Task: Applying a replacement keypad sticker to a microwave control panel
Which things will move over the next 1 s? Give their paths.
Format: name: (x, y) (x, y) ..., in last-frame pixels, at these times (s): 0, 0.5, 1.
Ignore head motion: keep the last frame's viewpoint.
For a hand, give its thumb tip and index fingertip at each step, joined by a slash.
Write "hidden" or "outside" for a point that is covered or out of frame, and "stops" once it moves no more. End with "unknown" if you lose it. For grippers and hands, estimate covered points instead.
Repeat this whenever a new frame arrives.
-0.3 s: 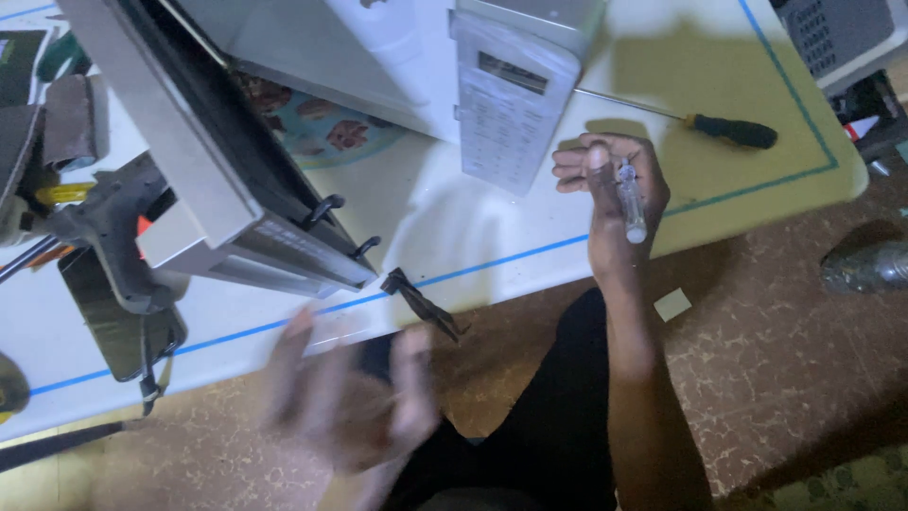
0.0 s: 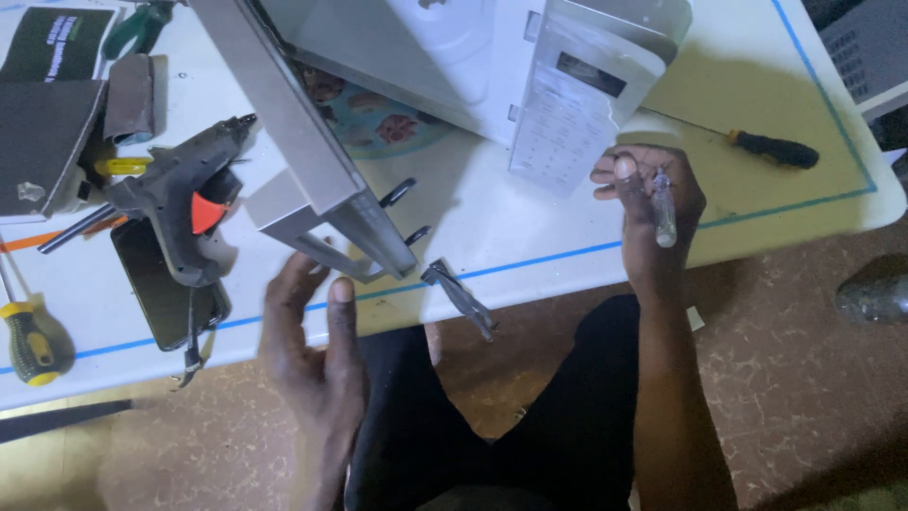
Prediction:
silver microwave door: (298, 128) (382, 66) (370, 33)
clear-handled tester screwdriver: (663, 206) (644, 210) (696, 207)
left hand: (344, 283)/(301, 249) (476, 162)/(456, 133) (448, 207)/(419, 173)
right hand: (619, 163)/(622, 156) (603, 172)/(605, 152) (682, 169)/(666, 140)

